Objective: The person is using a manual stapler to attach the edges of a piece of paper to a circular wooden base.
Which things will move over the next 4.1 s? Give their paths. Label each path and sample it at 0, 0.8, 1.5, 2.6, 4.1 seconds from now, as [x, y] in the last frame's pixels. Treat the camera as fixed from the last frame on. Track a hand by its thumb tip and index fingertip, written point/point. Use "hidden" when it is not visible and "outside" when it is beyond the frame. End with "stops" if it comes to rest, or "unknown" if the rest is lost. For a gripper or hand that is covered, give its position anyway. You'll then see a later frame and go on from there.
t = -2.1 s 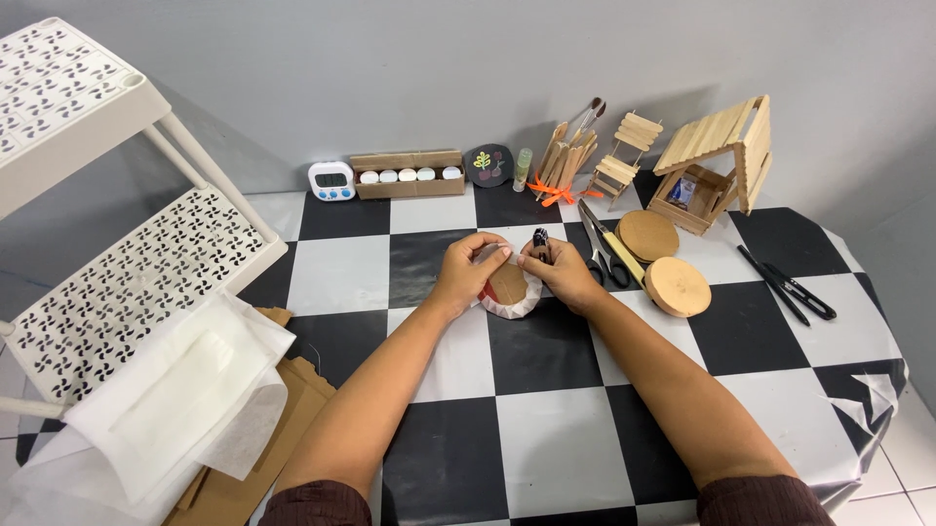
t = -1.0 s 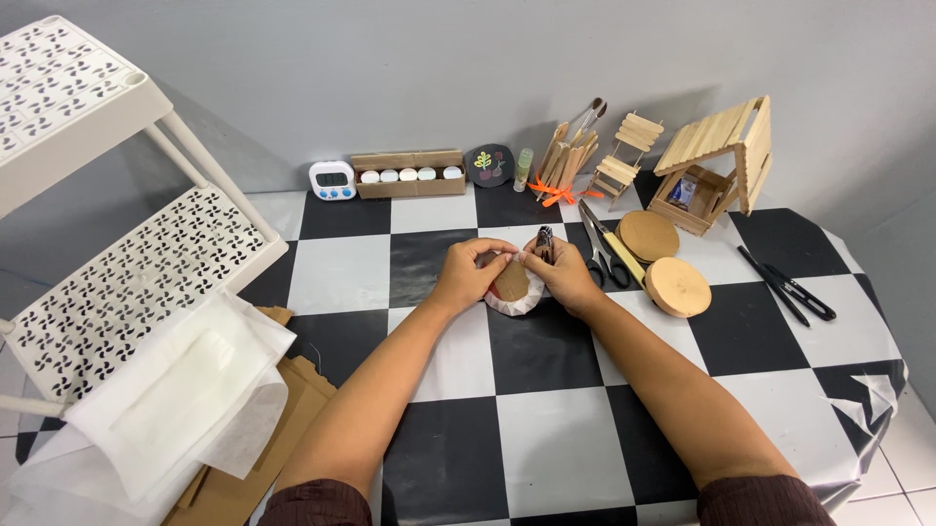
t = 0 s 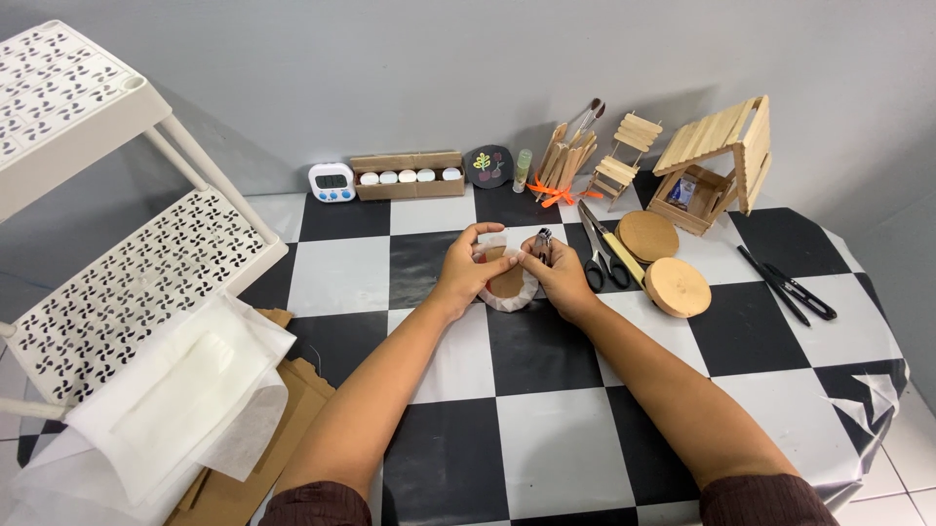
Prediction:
metal stapler with orange tip: [543, 245] [560, 230] [542, 228] stops
left hand: [519, 265]/[504, 232] [515, 256]/[499, 233] [512, 255]/[497, 233] [527, 266]/[512, 240] [533, 265]/[527, 247]
right hand: [515, 254]/[519, 254] [547, 225]/[535, 235] [531, 256]/[541, 233] [516, 243]/[529, 231] [514, 248]/[523, 230]

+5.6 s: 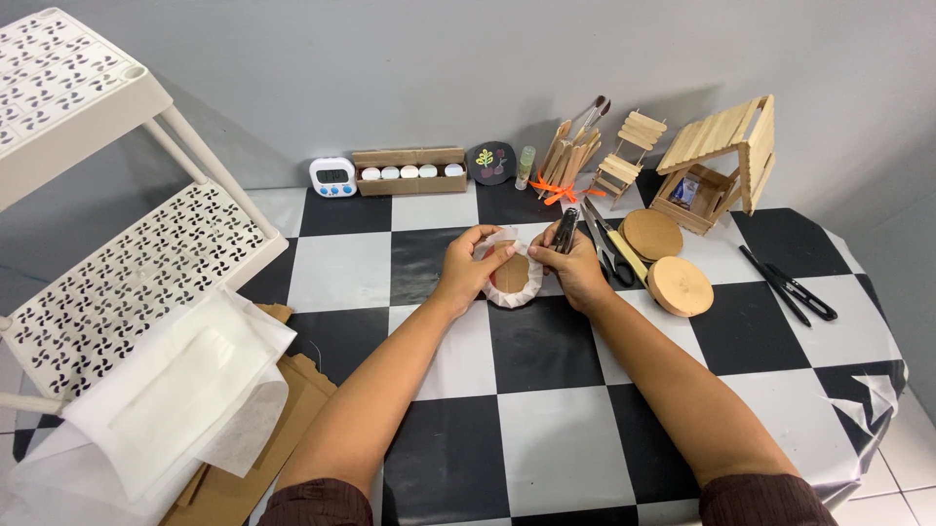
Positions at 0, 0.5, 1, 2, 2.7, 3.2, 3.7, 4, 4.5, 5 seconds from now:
metal stapler with orange tip: [565, 231] [559, 234] [556, 236] [550, 237] stops
left hand: [516, 250]/[505, 234] [517, 254]/[511, 237] [515, 256]/[515, 239] [522, 259]/[525, 251] [517, 255]/[515, 240] [520, 265]/[515, 241] [517, 254]/[514, 245] stops
right hand: [525, 248]/[546, 243] [529, 236]/[538, 246] [532, 239]/[533, 240] [519, 246]/[518, 249] [521, 255]/[522, 255] stops

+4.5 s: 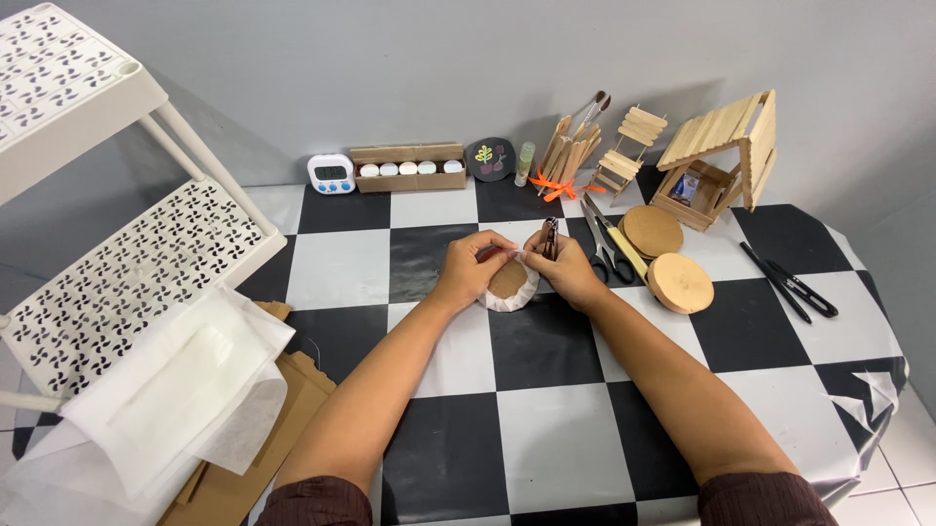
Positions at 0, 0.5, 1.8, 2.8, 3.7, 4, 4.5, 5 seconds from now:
left hand: [515, 252]/[519, 246] [516, 248]/[518, 245] [512, 259]/[512, 238] [494, 219]/[506, 238] [519, 250]/[512, 247] stops
right hand: [519, 254]/[522, 254] [518, 254]/[520, 254] [519, 259]/[519, 258] [520, 248]/[523, 248] [534, 230]/[525, 224] [548, 223]/[531, 217] [536, 234]/[539, 233] [515, 248]/[519, 248]

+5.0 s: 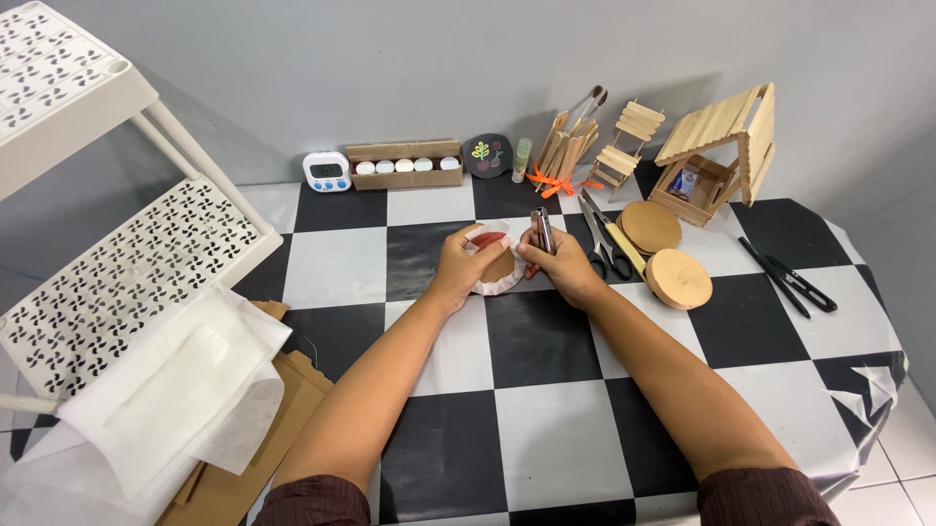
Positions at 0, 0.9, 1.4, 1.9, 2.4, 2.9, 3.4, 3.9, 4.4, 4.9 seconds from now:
metal stapler with orange tip: [543, 234] [538, 237] [549, 220] [543, 221] [542, 223] [549, 224] [565, 221] [553, 238] [545, 241] [543, 240]
right hand: [514, 246]/[518, 247] [512, 247]/[519, 247] [549, 222]/[533, 216] [539, 222]/[531, 212] [539, 223]/[531, 217] [542, 223]/[537, 222] [565, 214]/[556, 211] [530, 232]/[534, 233] [519, 244]/[524, 243] [514, 249]/[521, 246]

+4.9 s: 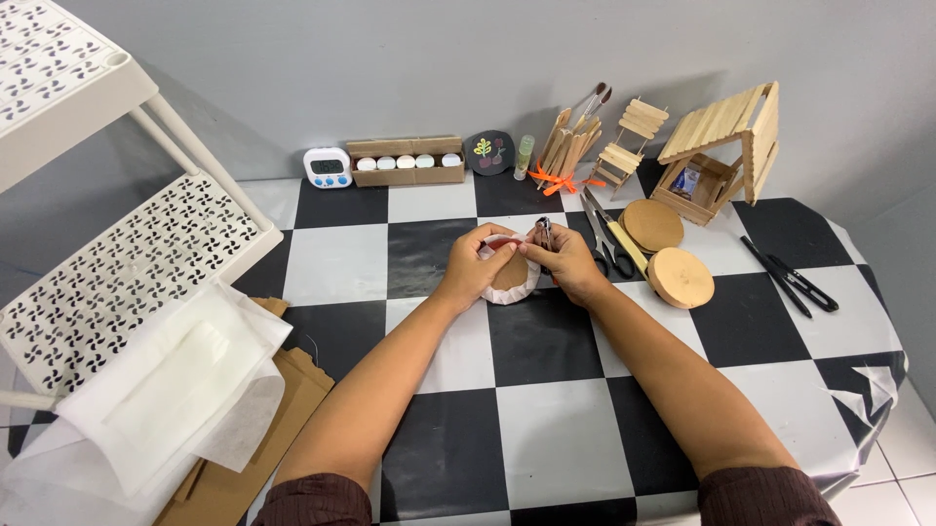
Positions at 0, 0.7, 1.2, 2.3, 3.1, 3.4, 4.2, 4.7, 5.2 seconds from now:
left hand: [516, 246]/[520, 235] [517, 247]/[522, 239] [519, 248]/[521, 242] [515, 246]/[512, 236] [517, 249]/[516, 242] [514, 243]/[516, 244] [517, 260]/[514, 234] [505, 240]/[509, 232] [517, 249]/[504, 223]

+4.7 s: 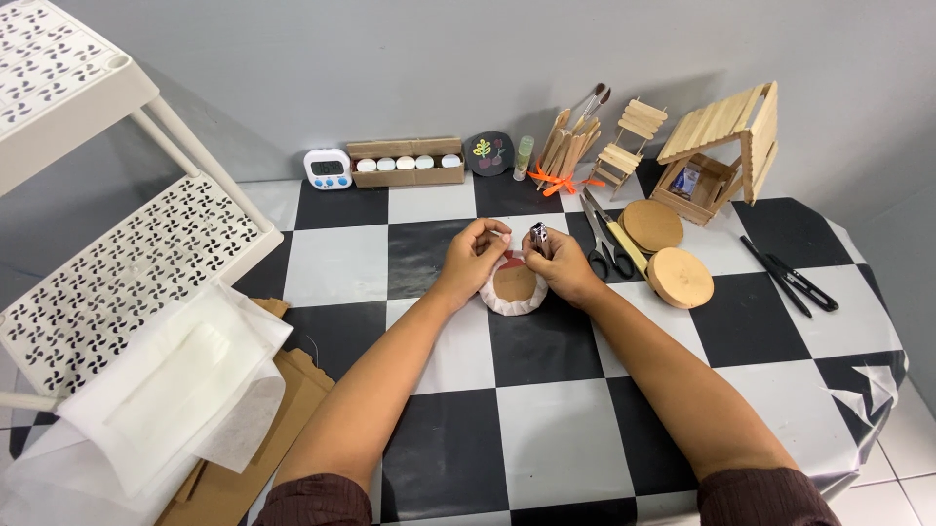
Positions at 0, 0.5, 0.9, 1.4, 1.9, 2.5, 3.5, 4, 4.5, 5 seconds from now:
round brown base wrapped in white paper: [513, 282] [508, 266] [506, 261] [507, 264] [508, 259] [512, 261] [519, 258] [517, 257] [518, 265] [519, 271]
metal stapler with orange tip: [541, 241] [543, 236] [552, 231] [556, 223] [557, 204] [539, 212] [547, 209] [553, 210] [562, 222] [555, 224]
left hand: [506, 238]/[510, 231] [519, 247]/[505, 222] [509, 245]/[495, 217] [513, 249]/[500, 220] [511, 243]/[497, 218] [514, 247]/[503, 221] [511, 254]/[512, 227] [510, 250]/[512, 225] [512, 257]/[519, 234] [514, 261]/[524, 245]
right hand: [528, 256]/[523, 253] [524, 239]/[524, 242] [556, 215]/[540, 217] [561, 207]/[557, 212] [541, 219]/[553, 182] [525, 234]/[537, 188] [534, 231]/[540, 206] [539, 225]/[547, 198] [542, 218]/[544, 221] [522, 237]/[536, 231]

